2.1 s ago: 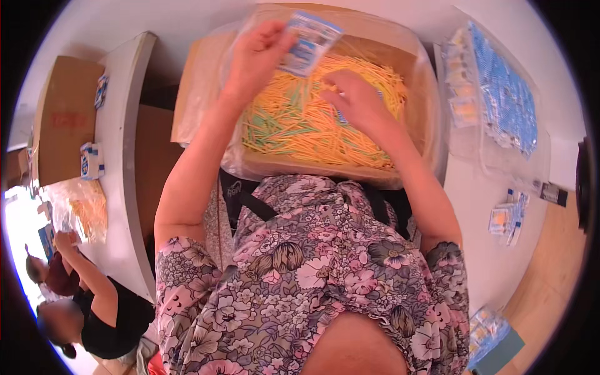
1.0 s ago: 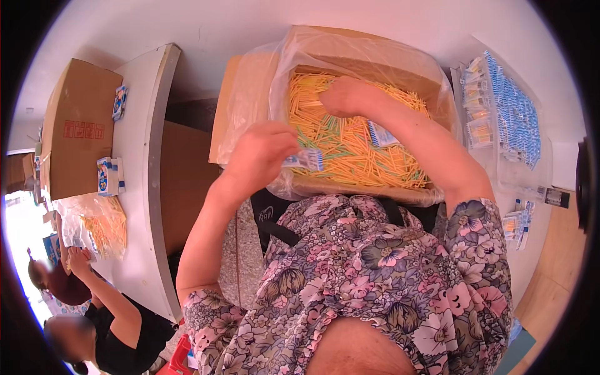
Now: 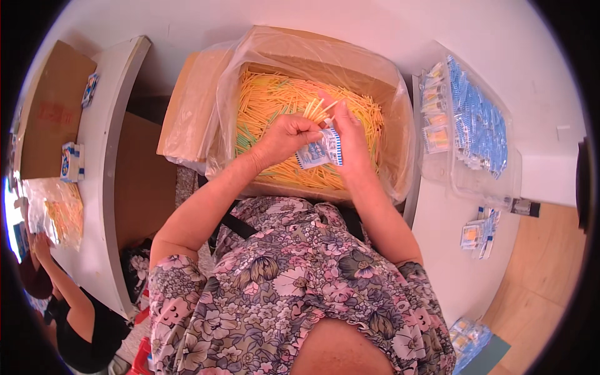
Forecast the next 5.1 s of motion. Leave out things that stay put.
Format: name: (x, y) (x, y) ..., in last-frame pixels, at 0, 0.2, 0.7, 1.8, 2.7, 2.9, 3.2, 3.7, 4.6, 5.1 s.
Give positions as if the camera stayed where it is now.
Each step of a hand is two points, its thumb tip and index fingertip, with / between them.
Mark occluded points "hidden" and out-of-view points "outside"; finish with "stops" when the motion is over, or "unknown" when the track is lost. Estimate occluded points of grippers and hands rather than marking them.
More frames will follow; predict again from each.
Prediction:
blue and white plastic packet: (321, 151) (320, 151) (320, 158) (332, 133) (319, 127) (325, 127) (375, 178) (474, 234) stops
blue and white plastic packet: (339, 135) (339, 135) (339, 135) (339, 135) (339, 135) (339, 135) (339, 135) (348, 128) (288, 64) (211, 85)
bunch of yellow sticks: (317, 112) (314, 110) (316, 117) (354, 170) (338, 118) (327, 133) hidden hidden hidden hidden
left hand: (317, 137)/(320, 136) (319, 138)/(321, 140) (320, 142)/(321, 143) (313, 135)/(316, 132) (311, 121)/(318, 124) (316, 123)/(322, 126) (338, 141)/(341, 139) (333, 135)/(338, 112) (279, 63)/(286, 63) (201, 88)/(211, 85)
right hand: (341, 103)/(324, 100) (332, 103)/(315, 98) (310, 112)/(314, 113) (345, 153)/(358, 158) (338, 107)/(346, 110) (347, 131)/(352, 126) (389, 183)/(394, 174) (481, 231)/(491, 232) (301, 130)/(304, 119) (255, 117)/(257, 118)

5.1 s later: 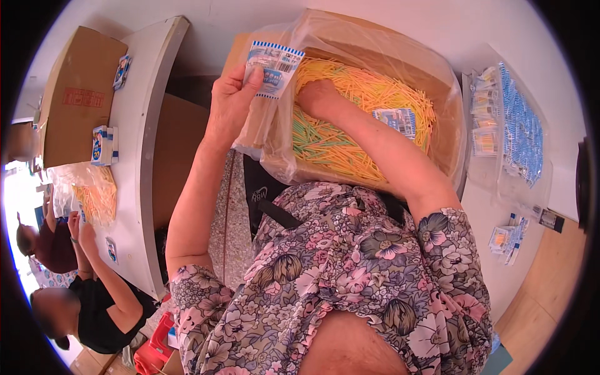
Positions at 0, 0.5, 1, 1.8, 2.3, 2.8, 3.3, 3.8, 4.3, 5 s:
blue and white plastic packet: (273, 68) (314, 135) (366, 138) (370, 146) (368, 147) (362, 162) (385, 170) (404, 156) (406, 131) (399, 129)
bunch of yellow sticks: hidden (317, 93) (368, 99) (369, 112) (369, 106) (394, 143) (402, 137) (420, 136) (447, 143) (437, 158)
left hand: (260, 71)/(270, 68) (299, 117)/(305, 116) (363, 128)/(361, 128) (366, 137)/(365, 136) (367, 137)/(365, 135) (361, 154)/(362, 153) (383, 159)/(384, 157) (396, 154)/(398, 152) (395, 137)/(398, 134) (388, 130)/(389, 130)
right hand: (308, 101)/(309, 102) (337, 97)/(340, 98) (378, 98)/(373, 103) (371, 101)/(368, 102) (358, 105)/(373, 98) (390, 125)/(393, 128) (389, 133)/(396, 139) (421, 124)/(422, 130) (453, 120)/(455, 132) (434, 143)/(437, 149)

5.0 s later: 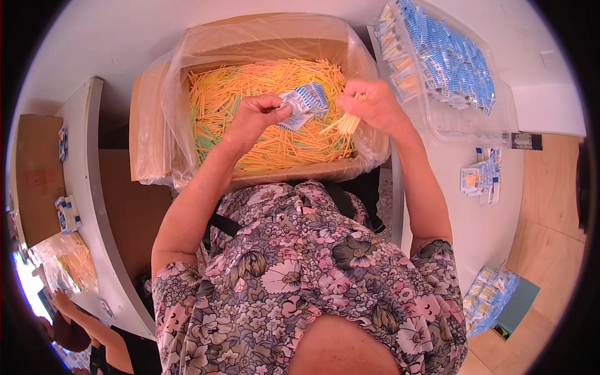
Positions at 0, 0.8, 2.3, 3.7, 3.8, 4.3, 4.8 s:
blue and white plastic packet: (302, 106) (313, 138) (316, 152) (307, 105) (315, 119) (485, 181) (472, 183)
bunch of yellow sticks: (349, 120) (312, 113) (311, 115) (317, 106) hidden hidden hidden
left hand: (288, 112)/(290, 111) (303, 136)/(307, 134) (305, 144)/(309, 139) (301, 118)/(308, 114) (307, 126)/(313, 122) (287, 107)/(287, 90) (288, 96)/(282, 87)
right hand: (338, 105)/(346, 110) (311, 95)/(319, 105) (300, 107)/(312, 107) (315, 110)/(322, 99) (325, 125)/(330, 112) (492, 179)/(494, 176) (492, 182)/(500, 181)

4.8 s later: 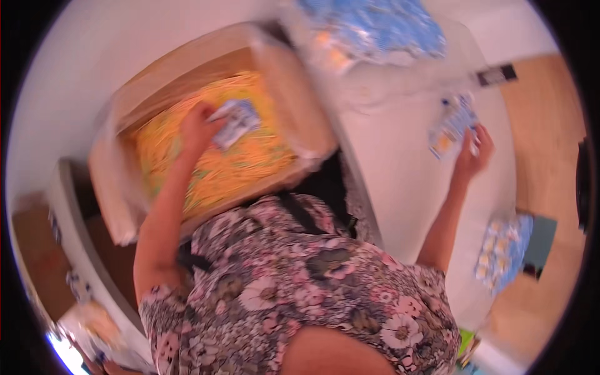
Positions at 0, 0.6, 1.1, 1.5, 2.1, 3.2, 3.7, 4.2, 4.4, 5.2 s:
blue and white plastic packet: (233, 120) (158, 122) (111, 180) (151, 206) (193, 176) (168, 191) (212, 176) (219, 173) (219, 168) (204, 149)
bunch of yellow sticks: hidden hidden hidden (163, 163) (164, 156) (138, 177) (181, 150) (190, 145) (191, 149) (203, 139)
left hand: (220, 120)/(211, 114) (152, 132)/(156, 137) (105, 189)/(112, 187) (136, 205)/(136, 203) (181, 176)/(182, 174) (154, 191)/(159, 187) (196, 172)/(199, 171) (203, 170)/(202, 166) (204, 170)/(205, 164) (193, 165)/(194, 159)
right hand: (465, 131)/(474, 126) (184, 134)/(191, 132) (168, 173)/(170, 171) (176, 156)/(180, 154) (164, 146)/(175, 153) (184, 159)/(188, 157) (183, 150)/(183, 146) (174, 156)/(193, 147) (176, 137)/(188, 136) (183, 123)/(195, 130)

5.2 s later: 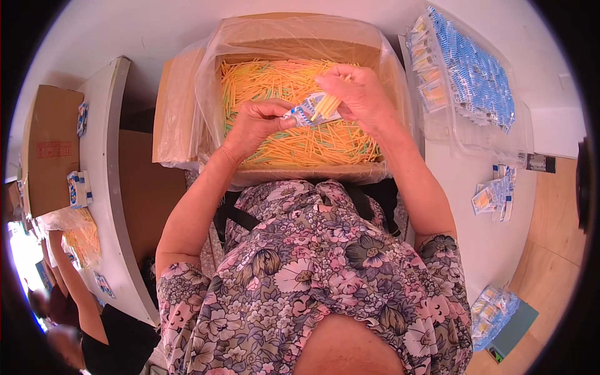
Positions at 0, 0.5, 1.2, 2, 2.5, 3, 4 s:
blue and white plastic packet: (307, 112) (307, 111) (316, 112) (487, 198) (479, 194) stops
blue and white plastic packet: hidden hidden hidden (336, 105) (321, 64) (201, 93) (232, 96)
bunch of yellow sticks: (329, 103) (319, 100) (317, 117) hidden hidden hidden hidden
left hand: (292, 121)/(296, 116) (289, 120)/(294, 116) (304, 119)/(310, 117) (328, 102)/(324, 88) (316, 59)/(318, 55) (201, 86)/(209, 83) (231, 95)/(236, 93)
right hand: (319, 79)/(323, 91) (306, 83)/(317, 88) (319, 120)/(327, 101) (494, 193)/(498, 190) (380, 155)/(383, 145) (277, 103)/(261, 99) (272, 63)/(272, 66)

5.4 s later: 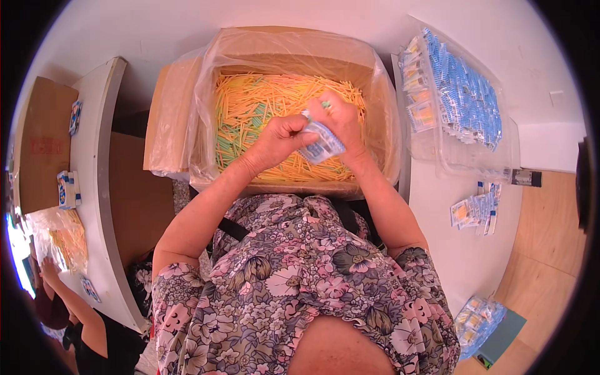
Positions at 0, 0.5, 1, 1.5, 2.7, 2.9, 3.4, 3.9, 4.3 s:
blue and white plastic packet: (322, 142) (313, 132) (313, 125) (319, 125) (453, 214) (457, 212) (466, 210) stops
blue and white plastic packet: (325, 122) (325, 122) (325, 122) (325, 122) (325, 122) (325, 122) (328, 124) (322, 111) (250, 81)
bunch of yellow and green sticks: (325, 106) (348, 140) (336, 148) (355, 128) (454, 214) (457, 213) hidden hidden hidden
left hand: (314, 142)/(316, 139) (308, 128)/(310, 130) (303, 124)/(308, 126) (308, 130)/(312, 125) (301, 134)/(306, 126) (309, 129)/(313, 123) (316, 126)/(314, 106) (317, 109)/(312, 102) (249, 77)/(254, 73)
right hand: (314, 103)/(321, 106) (337, 117)/(341, 122) (332, 127)/(336, 132) (350, 100)/(350, 110) (459, 214)/(465, 208) (465, 211)/(469, 208) (478, 213)/(489, 211) (424, 189)/(428, 183) (278, 128)/(280, 120)

